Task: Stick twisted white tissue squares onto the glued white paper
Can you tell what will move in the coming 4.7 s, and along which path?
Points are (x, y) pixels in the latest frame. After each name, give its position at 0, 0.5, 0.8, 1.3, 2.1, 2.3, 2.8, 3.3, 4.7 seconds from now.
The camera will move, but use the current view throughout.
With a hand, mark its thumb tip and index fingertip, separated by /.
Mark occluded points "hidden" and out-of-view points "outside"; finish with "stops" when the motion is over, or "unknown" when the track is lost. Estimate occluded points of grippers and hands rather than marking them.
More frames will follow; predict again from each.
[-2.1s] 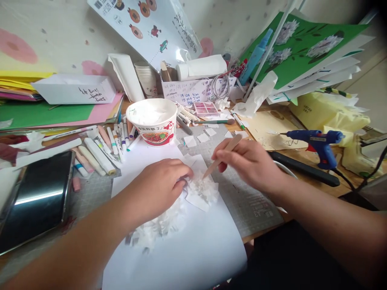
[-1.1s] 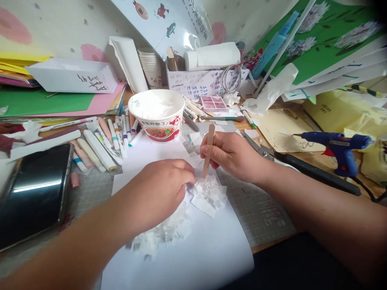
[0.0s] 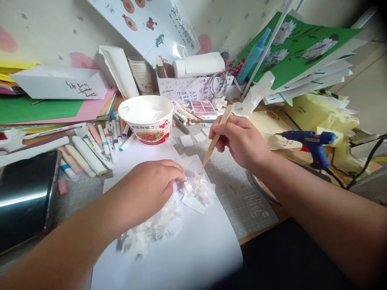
wooden craft stick: (217, 135) (210, 146) (206, 150) (203, 154) (230, 165) stops
blue hot glue gun: (311, 143) (311, 143) (311, 143) (311, 143) (311, 143) (311, 143) (313, 139) hidden (266, 247)
left hand: (168, 182)/(184, 184) (172, 179)/(186, 177) (174, 181)/(188, 177) (183, 203)/(187, 183) (183, 198)/(187, 175) (185, 203)/(183, 183) (209, 272)/(231, 260) (233, 269)/(239, 248) (222, 278)/(228, 272)
right hand: (212, 129)/(211, 139) (207, 139)/(206, 147) (203, 146)/(202, 153) (199, 149)/(200, 157) (245, 172)/(225, 162) (272, 193)/(254, 186) (332, 153)/(332, 147) unknown

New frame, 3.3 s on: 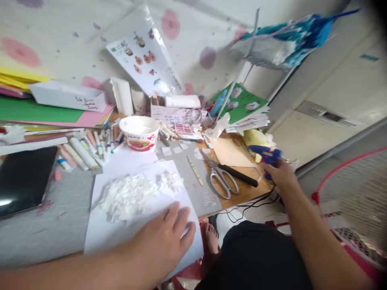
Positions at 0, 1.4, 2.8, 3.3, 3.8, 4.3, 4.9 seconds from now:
left hand: (185, 240)/(192, 226) (175, 237)/(180, 237) stops

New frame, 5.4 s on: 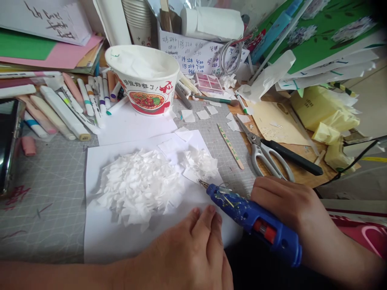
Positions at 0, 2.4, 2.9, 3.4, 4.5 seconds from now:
wooden craft stick: (230, 147) (230, 147) (230, 147) (230, 147) (256, 118)
blue hot glue gun: (255, 221) (261, 197) (358, 138) (318, 131) (318, 132)
left hand: (213, 253)/(219, 247) (222, 264)/(222, 244) unknown
right hand: (249, 204)/(265, 219) (265, 205)/(277, 215) (335, 137)/(328, 137) (329, 135)/(327, 135) (269, 109)/(258, 102)

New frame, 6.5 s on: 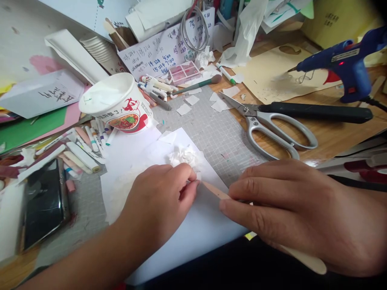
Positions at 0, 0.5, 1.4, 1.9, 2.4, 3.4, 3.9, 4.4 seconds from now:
wooden craft stick: (257, 224) (274, 254) (273, 235) (256, 225) (246, 208) (258, 197) (246, 191) (251, 200)
white tissue square: (193, 182) (217, 202) (206, 185) (206, 182) (194, 182) (193, 182) stops
left hand: (190, 181)/(190, 184) (203, 207)/(212, 214) (195, 191)/(206, 184) (192, 194)/(207, 183) (204, 228)/(214, 230) (207, 232)/(212, 242) (208, 231)/(211, 242) (180, 186)/(192, 187)
right hand: (248, 224)/(233, 215) (289, 287)/outside (263, 230)/(249, 223) (246, 222)/(239, 217) (241, 211)/(227, 203) (256, 205)/(230, 205) (251, 202)/(226, 201) (264, 218)/(233, 218)

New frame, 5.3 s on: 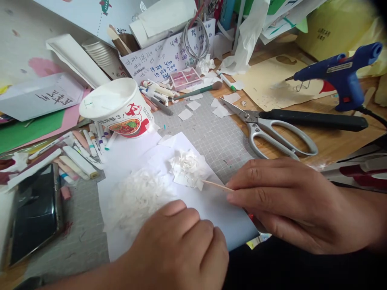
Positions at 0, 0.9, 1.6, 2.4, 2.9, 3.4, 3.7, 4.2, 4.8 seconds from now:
wooden craft stick: (245, 196) (234, 203) (243, 196) (233, 197) hidden (375, 126) (346, 132) (364, 167) (262, 234)
white tissue square: hidden hidden hidden hidden hidden hidden hidden (196, 231) (197, 188)
left hand: (214, 241)/(213, 243) (210, 239)/(220, 234) (213, 239)/(220, 237) (213, 243)/(217, 242) (166, 204)/(176, 209) (158, 149)/(164, 142) (160, 143)/(165, 149) (186, 223)/(187, 231) (187, 185)/(190, 191)
right hand: (255, 213)/(233, 208) (248, 226)/(235, 223) (260, 218)/(230, 216) (242, 214)/(229, 217) (336, 165)/(317, 174) (316, 136)/(325, 137) (322, 142)/(303, 145) (311, 177)/(302, 172) (260, 240)/(251, 242)

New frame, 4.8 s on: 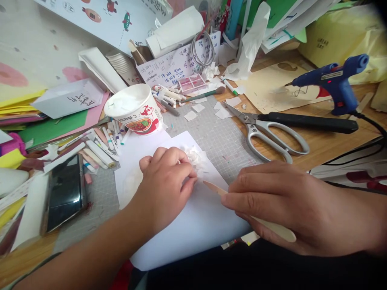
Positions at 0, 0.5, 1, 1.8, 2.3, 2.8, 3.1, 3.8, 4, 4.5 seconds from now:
wooden craft stick: (248, 210) (237, 199) (256, 177) (247, 177) (244, 171) (241, 178) (245, 183) (263, 183) (269, 183) (250, 183)
white tissue square: (198, 179) (195, 175) (194, 179) (198, 178) (198, 175) (202, 175) (208, 176) hidden hidden hidden
left hand: (190, 175)/(192, 180) (168, 161)/(173, 162) (175, 178)/(179, 180) (186, 180)/(186, 192) (186, 180)/(187, 185) (194, 185)/(197, 196) (199, 194)/(205, 201) (157, 152)/(160, 149) (171, 160)/(176, 156) (173, 158)/(175, 160)
right hand: (245, 214)/(239, 217) (235, 202)/(231, 207) (247, 183)/(236, 190) (240, 183)/(228, 187) (236, 178)/(227, 180) (235, 185)/(220, 186) (242, 193)/(226, 198) unknown

